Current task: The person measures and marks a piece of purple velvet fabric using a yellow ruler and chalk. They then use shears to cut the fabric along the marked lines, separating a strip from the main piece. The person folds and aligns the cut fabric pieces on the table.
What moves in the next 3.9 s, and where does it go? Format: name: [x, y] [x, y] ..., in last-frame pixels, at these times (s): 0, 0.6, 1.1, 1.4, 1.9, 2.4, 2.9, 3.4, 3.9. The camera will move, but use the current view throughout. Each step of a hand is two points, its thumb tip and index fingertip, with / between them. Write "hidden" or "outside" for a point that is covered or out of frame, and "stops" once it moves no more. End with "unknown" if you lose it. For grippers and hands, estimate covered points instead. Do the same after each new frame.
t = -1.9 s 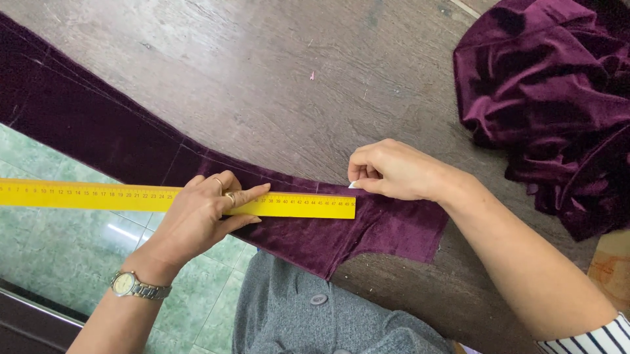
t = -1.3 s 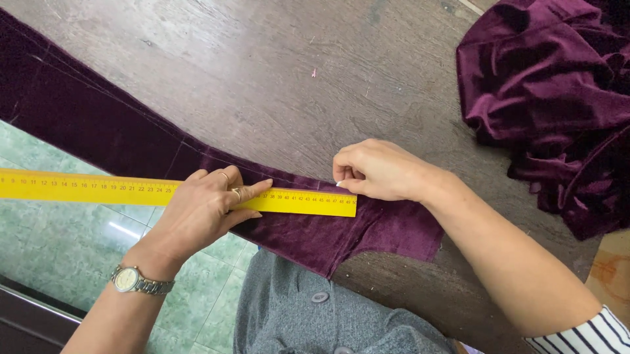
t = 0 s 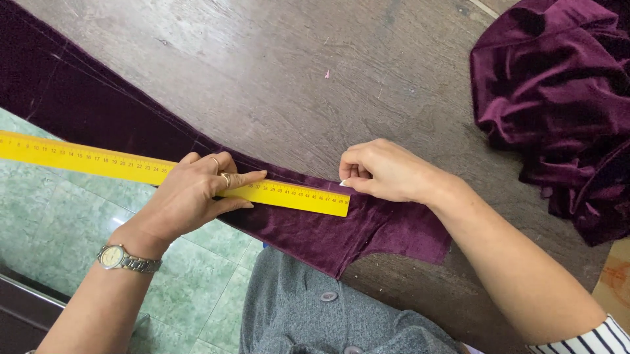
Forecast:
yellow ruler: [169, 174] [166, 170] [135, 170] [124, 153] [136, 151] [134, 152] [131, 150] [125, 150] [99, 141]
white tailor's chalk: [344, 183] [341, 181] [339, 180] [333, 178] [332, 178] [321, 178] [291, 169] [317, 177] [291, 171]
left hand: [248, 204]/[261, 175] [250, 202]/[261, 173] [233, 202]/[248, 173] [221, 192]/[238, 167] [225, 190]/[242, 165] [225, 188]/[243, 164] [225, 189]/[243, 166] [217, 190]/[238, 165] [188, 181]/[210, 156]
right hand: [349, 183]/[352, 183] [329, 179]/[332, 183] [344, 180]/[341, 180] [340, 178]/[338, 179] [336, 177]/[335, 179] [325, 177]/[326, 178] [294, 169]/[296, 171] [321, 177]/[323, 177] [296, 170]/[298, 171]

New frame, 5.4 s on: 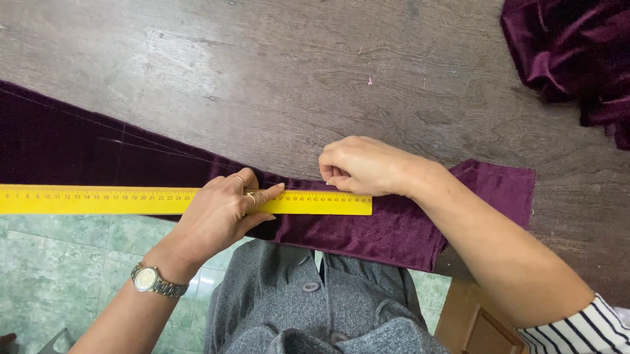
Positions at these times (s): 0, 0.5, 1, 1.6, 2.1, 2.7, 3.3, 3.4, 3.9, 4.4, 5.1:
yellow ruler: [182, 202] [176, 200] [157, 197] [154, 196] [153, 194] [151, 194] [150, 194] [156, 196] [177, 201] [123, 222] [65, 183]
white tailor's chalk: hidden [357, 184] [337, 181] [331, 181] [313, 180] [291, 178] [386, 175] [430, 165] [522, 188] [517, 184] [470, 156]
left hand: [269, 216]/[283, 187] [263, 218]/[276, 189] [236, 216]/[249, 187] [233, 212]/[247, 184] [236, 212]/[249, 184] [237, 211]/[249, 182] [238, 211]/[250, 178] [237, 213]/[249, 179] [219, 215]/[229, 175] [223, 234]/[235, 198] [175, 208]/[190, 173]
right hand: [332, 180]/[335, 182] [361, 181]/[364, 181] [341, 176]/[343, 177] [335, 176]/[337, 180] [302, 177]/[308, 179] [297, 176]/[295, 178] [391, 173]/[385, 168] [438, 164]/[432, 159] [528, 192]/[532, 193] [524, 183]/[529, 185] [474, 161]/[480, 162]

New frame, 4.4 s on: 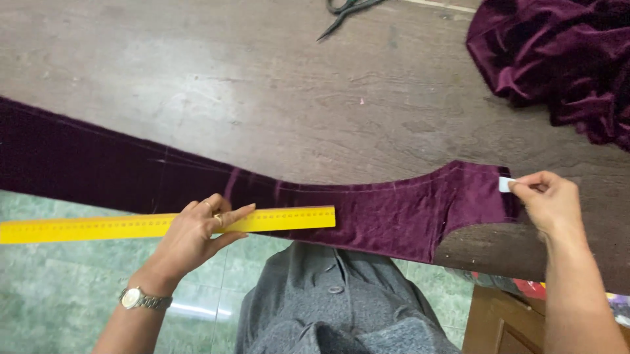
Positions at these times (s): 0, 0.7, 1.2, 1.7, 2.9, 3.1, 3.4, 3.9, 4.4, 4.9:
yellow ruler: [165, 225] [124, 194] [130, 176] [136, 176] [134, 175] stops
white tailor's chalk: [506, 185] [451, 159] [308, 169] [304, 169] [287, 175] [286, 176] [280, 173] [277, 174] stops
left hand: [244, 236]/[253, 205] [205, 213]/[217, 184] [208, 203]/[225, 179] stops
right hand: [512, 184]/[517, 186] [454, 163]/[459, 163] [314, 170]/[310, 162] [311, 173]/[308, 167] [294, 175]/[291, 175] [292, 176]/[290, 177] [286, 173]/[284, 175] [280, 172]/[281, 175] [279, 172]/[279, 176] [276, 175]/[277, 179]

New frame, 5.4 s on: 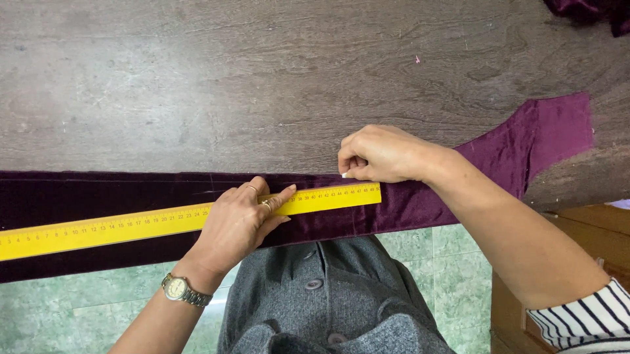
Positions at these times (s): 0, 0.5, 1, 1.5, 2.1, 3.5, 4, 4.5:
yellow ruler: [190, 219] [190, 219] [167, 213] [163, 207] [161, 205] [150, 203] [114, 200] [113, 199]
white tailor's chalk: [345, 175] [360, 174] [353, 174] [348, 174] [345, 176] [333, 176] [306, 174] [303, 173]
left hand: [284, 218]/[293, 189] [285, 218]/[292, 190] [254, 222]/[264, 192] [250, 216]/[261, 187] [249, 213]/[262, 185] [244, 215]/[255, 186] [199, 215]/[209, 185] [201, 214]/[212, 184]
right hand: [351, 173]/[351, 177] [366, 173]/[368, 176] [360, 172]/[359, 172] [355, 173]/[354, 173] [353, 175]/[352, 176] [339, 175]/[341, 176] [311, 169]/[313, 172] [308, 170]/[310, 172]

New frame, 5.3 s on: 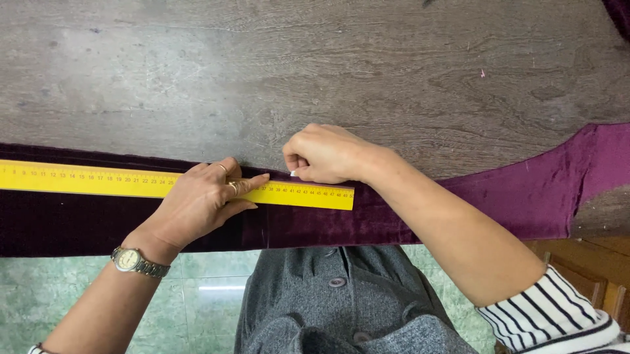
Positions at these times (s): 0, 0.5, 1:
yellow ruler: [169, 185] [166, 185] [152, 219]
white tailor's chalk: [294, 173] [327, 177] [365, 203]
left hand: [252, 206]/[265, 179] [251, 205]/[266, 178] [241, 218]/[247, 181]
right hand: [300, 173]/[300, 174] [334, 175]/[333, 179] [373, 203]/[369, 199]

